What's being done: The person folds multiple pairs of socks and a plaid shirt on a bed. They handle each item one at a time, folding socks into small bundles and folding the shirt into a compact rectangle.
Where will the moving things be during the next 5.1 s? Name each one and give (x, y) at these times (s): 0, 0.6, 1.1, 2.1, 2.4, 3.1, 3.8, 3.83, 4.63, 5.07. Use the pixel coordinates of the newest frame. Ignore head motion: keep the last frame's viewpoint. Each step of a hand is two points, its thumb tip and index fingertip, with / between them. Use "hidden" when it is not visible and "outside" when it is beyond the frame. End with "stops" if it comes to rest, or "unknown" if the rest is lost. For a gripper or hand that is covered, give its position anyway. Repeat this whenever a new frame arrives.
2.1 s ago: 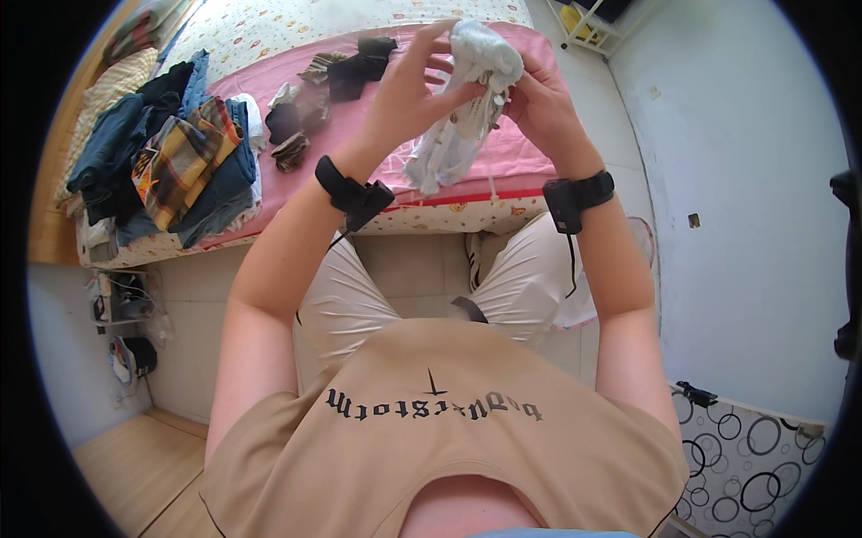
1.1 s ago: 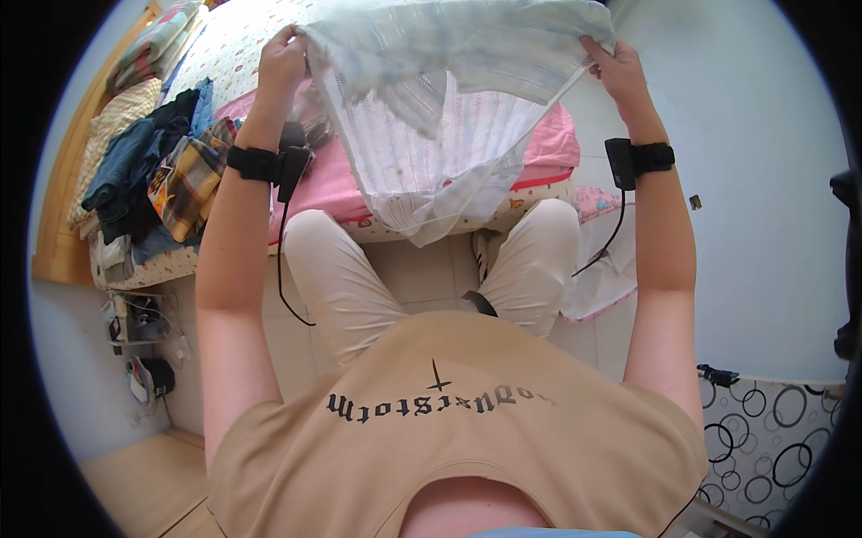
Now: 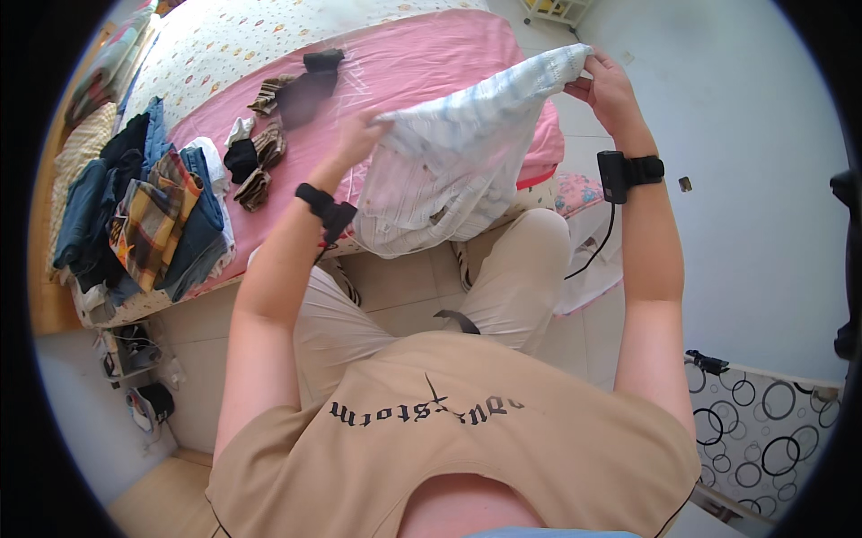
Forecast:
white and light blue striped knit top: (451, 155) (426, 137) (422, 140) (419, 138) (419, 147) (422, 151) (423, 161) (422, 161) (424, 167) (426, 157)
left hand: (387, 123)/(385, 120) (336, 61)/(325, 58) (420, 217)/(417, 181) (413, 183)/(419, 160) (450, 213)/(434, 197) (348, 182)/(349, 172) (373, 176)/(360, 165) (377, 176)/(364, 164) (392, 163)/(397, 147) (393, 157)/(398, 144)
right hand: (581, 51)/(565, 51) (503, 33)/(506, 37) (501, 159)/(485, 141) (443, 167)/(444, 162) (448, 177)/(453, 176) (462, 160)/(477, 165) (458, 148)/(463, 131) (446, 152)/(448, 134) (415, 154)/(414, 145) (407, 161)/(407, 142)

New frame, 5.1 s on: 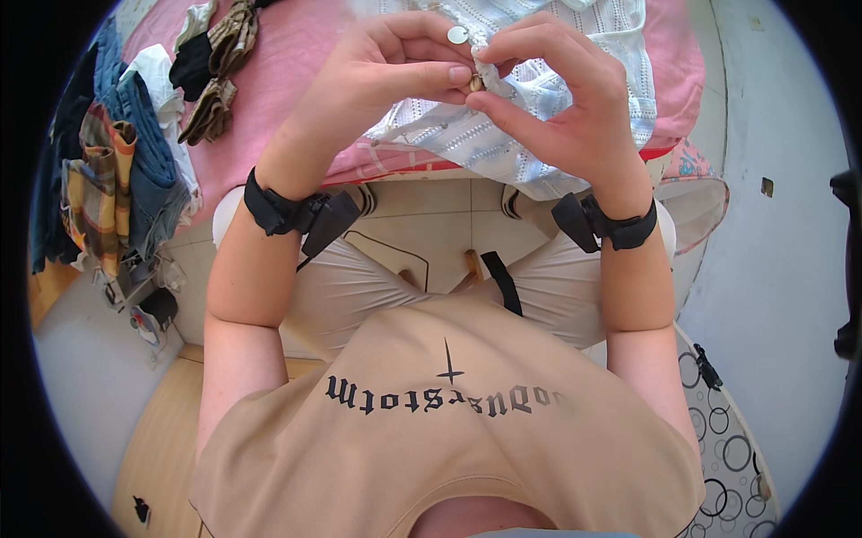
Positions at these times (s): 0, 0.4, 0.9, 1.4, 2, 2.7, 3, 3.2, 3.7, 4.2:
left hand: (447, 73)/(462, 44) (447, 81)/(448, 44) (468, 87)/(456, 45) (458, 88)/(455, 55) (463, 87)/(457, 65) (460, 72)/(469, 41) (454, 67)/(462, 41) (458, 67)/(463, 41) (455, 81)/(444, 54) (457, 87)/(457, 53)
right hand: (478, 91)/(487, 60) (492, 85)/(496, 63) (501, 77)/(493, 52) (501, 75)/(496, 56) (499, 77)/(494, 61) (503, 69)/(496, 55) (498, 68)/(489, 57) (502, 64)/(488, 60) (500, 65)/(487, 59) (488, 72)/(478, 64)

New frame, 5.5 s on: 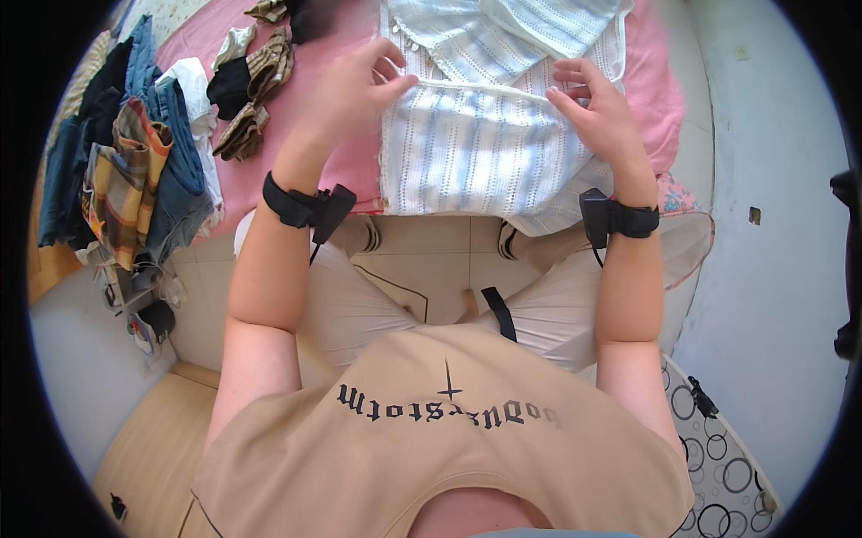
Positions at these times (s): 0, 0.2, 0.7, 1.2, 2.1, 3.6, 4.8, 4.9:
white and light blue striped knit top: (496, 101) (498, 96) (508, 89) (503, 85) (508, 79) (492, 77) (503, 97) (504, 100)
left hand: (413, 82)/(401, 71) (443, 95)/(440, 68) (432, 46)/(434, 28) (410, 57)/(409, 37) (396, 50)/(398, 17) (410, 92)/(410, 56) (420, 91)/(422, 57) (418, 92)/(420, 59)
right hand: (548, 93)/(557, 68) (525, 81)/(524, 57) (491, 88)/(486, 35) (551, 69)/(554, 55) (604, 20)/(600, 23) outside (580, 202)/(584, 204) (577, 196)/(575, 194)

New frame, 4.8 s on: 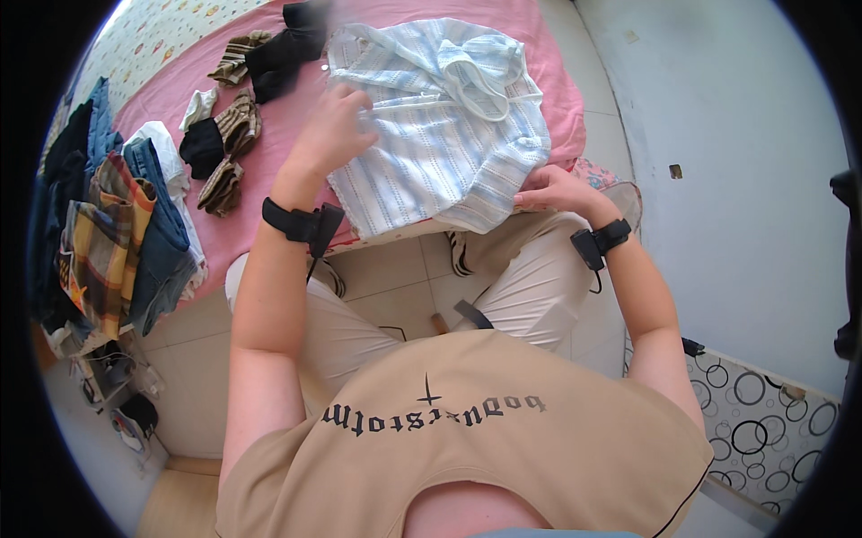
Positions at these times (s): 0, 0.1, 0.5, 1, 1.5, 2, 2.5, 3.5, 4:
white and light blue striped knit top: (438, 128) (439, 129) (437, 125) (423, 112) (424, 111) (421, 105) (432, 103) (500, 104) (496, 104)
left hand: (370, 134)/(367, 106) (369, 135)/(366, 108) (367, 142)/(366, 110) (355, 122)/(333, 92) (350, 137)/(324, 113) (343, 126)/(319, 100) (354, 102)/(335, 91) (470, 96)/(490, 72) (465, 146)/(482, 129)
right hand: (516, 197)/(520, 200) (513, 192)/(510, 194) (493, 213)/(504, 217) (535, 109)/(520, 103) (495, 132)/(502, 112) (511, 132)/(513, 101) (398, 205)/(391, 193) (523, 136)/(543, 113) (525, 147)/(510, 128)

